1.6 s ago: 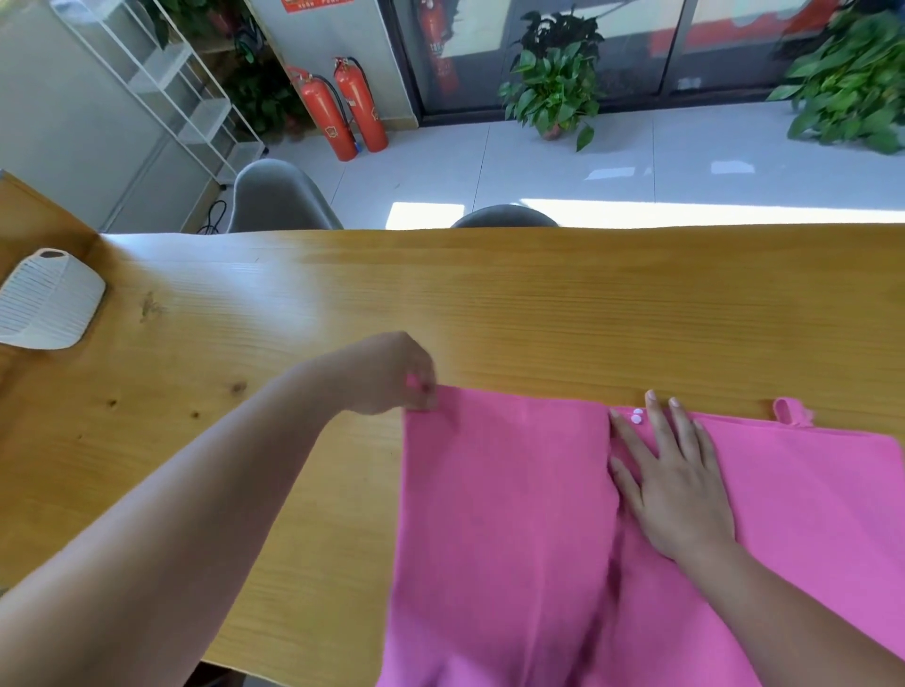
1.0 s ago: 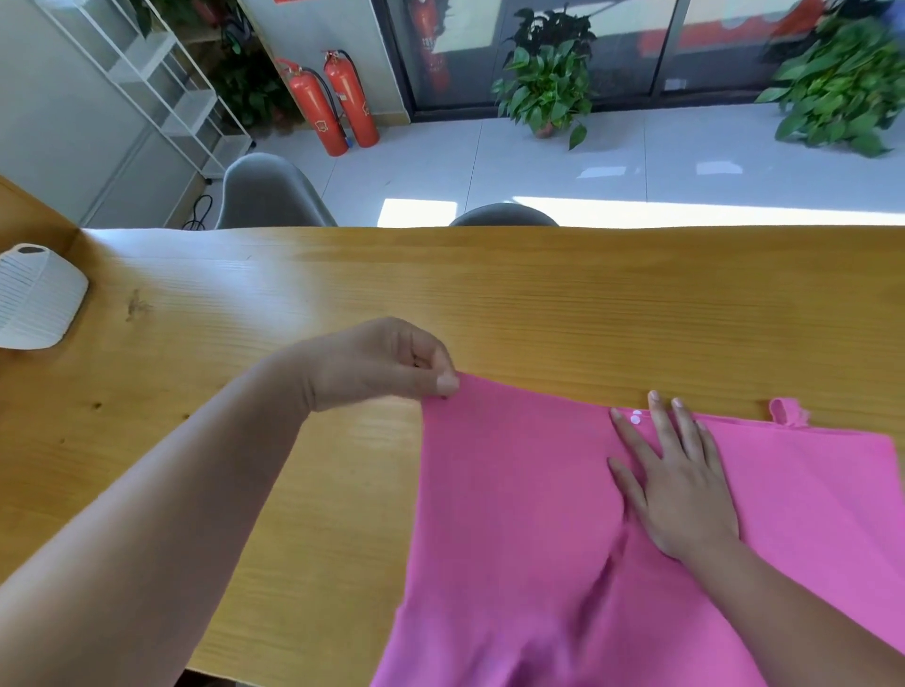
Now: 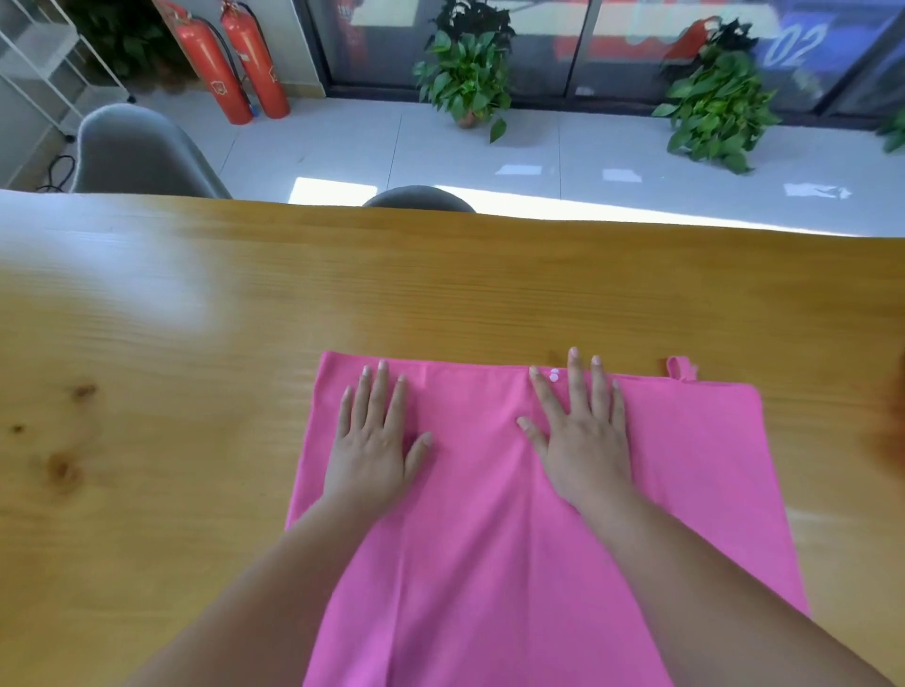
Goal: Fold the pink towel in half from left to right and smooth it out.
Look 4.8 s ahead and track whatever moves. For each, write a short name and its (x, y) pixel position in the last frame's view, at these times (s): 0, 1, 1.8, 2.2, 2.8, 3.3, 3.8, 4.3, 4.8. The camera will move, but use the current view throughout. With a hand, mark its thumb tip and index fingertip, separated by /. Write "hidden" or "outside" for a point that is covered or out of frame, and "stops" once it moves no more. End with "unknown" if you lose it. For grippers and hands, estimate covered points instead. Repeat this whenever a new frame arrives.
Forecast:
pink towel: (530, 595) (549, 603) (556, 578) (552, 519) (553, 481) (556, 454) (564, 439) (566, 456) (557, 465)
left hand: (426, 431)/(394, 379) (422, 464)/(392, 412) (405, 500)/(371, 442) (478, 398)/(444, 346) (413, 442)/(381, 393) (462, 502)/(442, 443) (499, 490)/(474, 429) (425, 583)/(396, 513) (409, 643)/(389, 565)
right hand: (525, 415)/(545, 367) (627, 476)/(649, 427) (647, 504)/(673, 454) (606, 398)/(628, 359) (640, 453)/(665, 409) (593, 514)/(612, 460) (574, 486)/(599, 438) (617, 582)/(643, 528) (605, 640)/(638, 575)

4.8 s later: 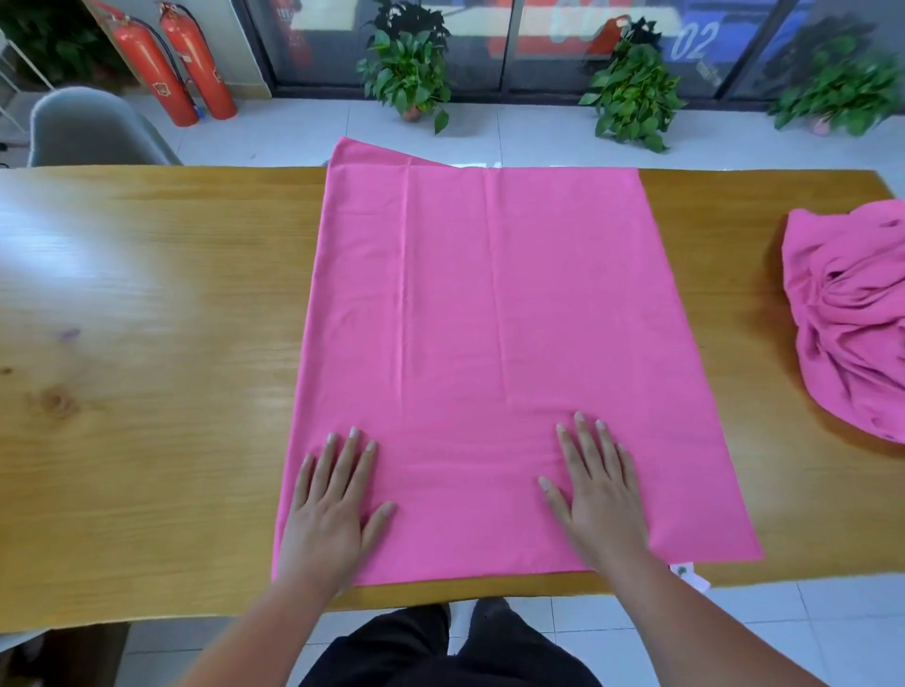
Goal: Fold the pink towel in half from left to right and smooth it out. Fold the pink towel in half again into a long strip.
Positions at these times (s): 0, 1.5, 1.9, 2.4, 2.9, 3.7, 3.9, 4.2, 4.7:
pink towel: (498, 347) (521, 379) (491, 369) (452, 370) (436, 366) (445, 357) (449, 359) (439, 363) (375, 384)
left hand: (388, 502)/(366, 445) (337, 553)/(329, 517) (313, 487)/(328, 429) (284, 442)/(300, 401) (280, 395)/(296, 346) (306, 323)/(305, 286) (310, 311)/(318, 272) (288, 319)/(300, 281) (229, 299)/(238, 268)
right hand: (546, 478)/(569, 427) (524, 531)/(535, 489) (425, 527)/(445, 503) (384, 493)/(422, 476) (266, 466)/(301, 409) (302, 461)/(296, 405) (308, 441)/(309, 406) (258, 442)/(283, 435) (213, 460)/(250, 405)

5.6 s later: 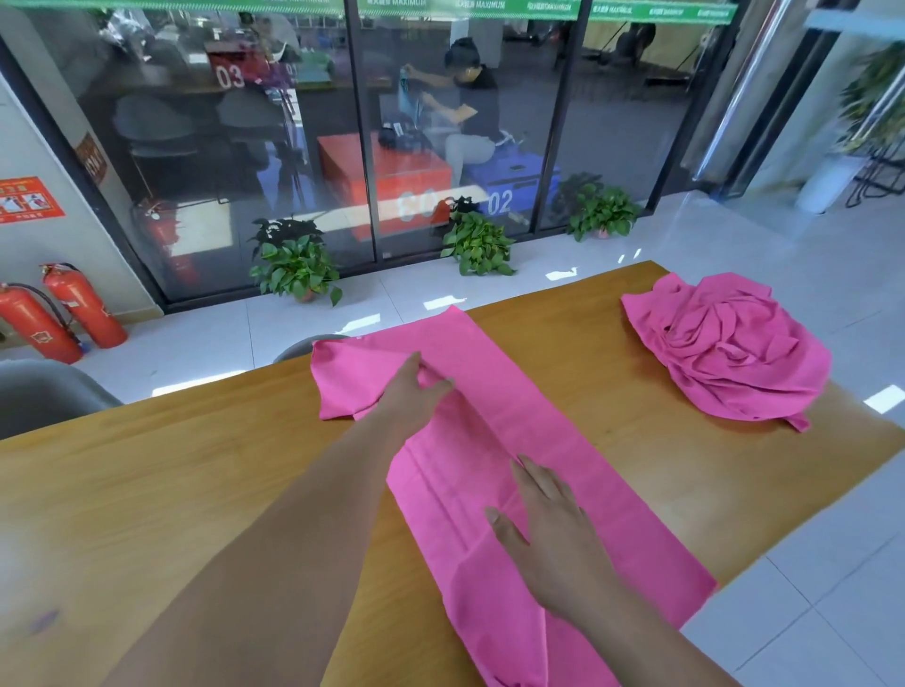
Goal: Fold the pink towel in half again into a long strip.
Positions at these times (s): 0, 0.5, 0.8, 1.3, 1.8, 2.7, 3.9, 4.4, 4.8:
pink towel: (502, 475) (542, 444) (535, 449) (519, 457) (535, 470) (567, 478) (553, 483) (567, 506) (580, 496)
left hand: (450, 379)/(416, 351) (527, 365)/(489, 340) (545, 400)/(515, 372) (539, 538)/(525, 521) (631, 535)/(622, 546) outside/(553, 662) outside outside outside/(554, 659)
right hand: (495, 504)/(521, 452) (586, 456)/(590, 424) (602, 465)/(601, 447) (635, 513)/(627, 495) (687, 531)/(661, 533) (700, 545)/(681, 513) (701, 590)/(712, 584) (728, 626)/(711, 601) (725, 588)/(690, 558)

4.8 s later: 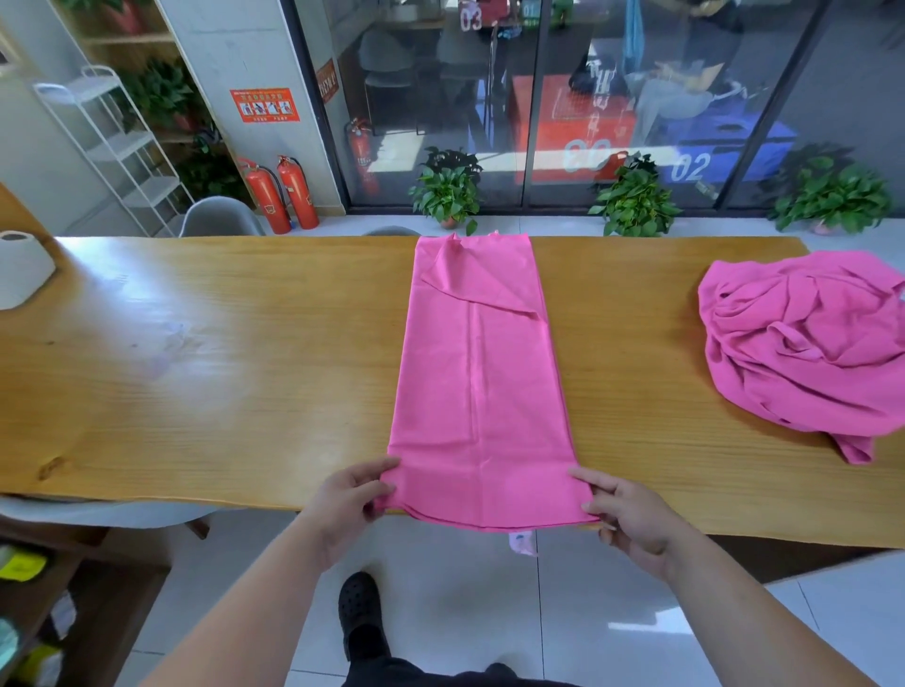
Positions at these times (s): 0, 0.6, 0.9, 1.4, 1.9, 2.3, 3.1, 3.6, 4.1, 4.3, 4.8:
pink towel: (481, 371) (481, 381) (478, 398) (475, 436) (474, 437) (475, 454) (473, 434) (465, 414) (471, 399) (475, 396) (476, 386)
left hand: (392, 493)/(400, 468) (388, 509)/(395, 480) (380, 549)/(389, 512) (369, 620)/(373, 587) (429, 544)/(426, 491) (428, 541)/(416, 484) (427, 449)/(426, 409) (412, 398)/(415, 361) (418, 386)/(419, 354) (421, 379)/(424, 348) (449, 354)/(445, 331)
right hand: (586, 510)/(569, 473) (596, 524)/(580, 478) (600, 556)/(581, 507) (594, 636)/(568, 584) (512, 538)/(516, 485) (506, 541)/(515, 491) (483, 441)/(494, 413) (456, 387)/(460, 358) (467, 369)/(471, 341) (533, 331)/(538, 322) (545, 331)/(535, 309)

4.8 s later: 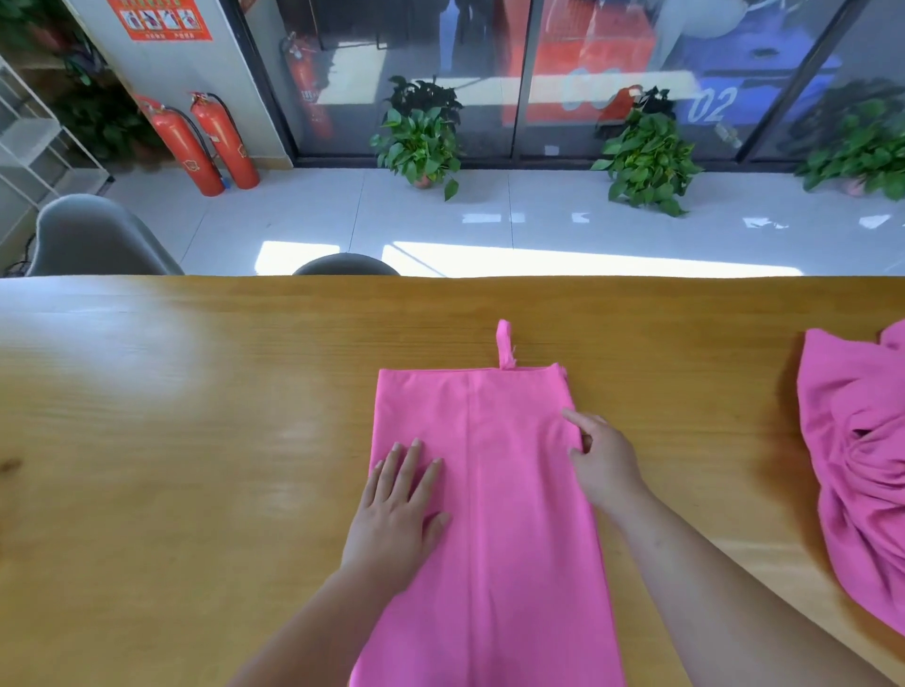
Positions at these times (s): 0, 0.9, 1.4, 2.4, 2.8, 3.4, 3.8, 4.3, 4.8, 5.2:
pink towel: (484, 567) (482, 528) (481, 526) (486, 527) (484, 530) (488, 571) (486, 598) (487, 601) (493, 584) (496, 538)
left hand: (441, 509)/(432, 461) (400, 388)/(381, 365) (394, 376)/(382, 382) (405, 367)/(392, 345) (456, 447)/(440, 397) (450, 572)/(426, 504) (440, 553)/(414, 491) (443, 630)/(424, 553) (445, 684)/(429, 598) (443, 575)/(430, 509)
right hand: (580, 457)/(563, 414) (560, 387)/(572, 356) (551, 385)/(564, 381) (576, 366)/(580, 354) (498, 444)/(506, 395) (503, 546)/(515, 491) (508, 532)/(521, 478) (522, 621)/(533, 556) (518, 678)/(532, 606) (529, 572)/(543, 514)

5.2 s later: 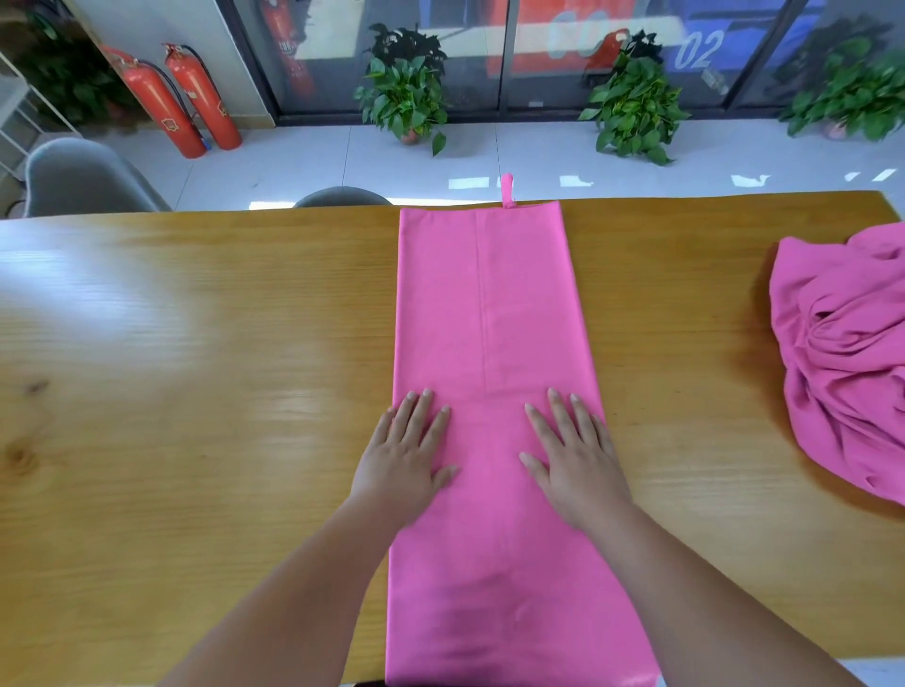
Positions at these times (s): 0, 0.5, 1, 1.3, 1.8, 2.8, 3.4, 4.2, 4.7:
pink towel: (498, 425) (502, 404) (504, 394) (501, 406) (502, 418) (508, 449) (479, 424) (506, 414) (461, 421)
left hand: (452, 458)/(437, 405) (458, 521)/(444, 460) (471, 525)/(460, 461) (459, 556)/(443, 485) (417, 610)/(414, 542) (401, 567)/(417, 543) (347, 443)/(360, 406) (410, 365)/(416, 334) (376, 368)/(383, 341)
right hand: (529, 450)/(540, 404) (535, 508)/(545, 456) (525, 505)/(533, 452) (562, 551)/(572, 494) (551, 615)/(552, 538) (555, 585)/(563, 563) (376, 531)/(411, 482) (427, 536)/(428, 470) (402, 562)/(388, 482)

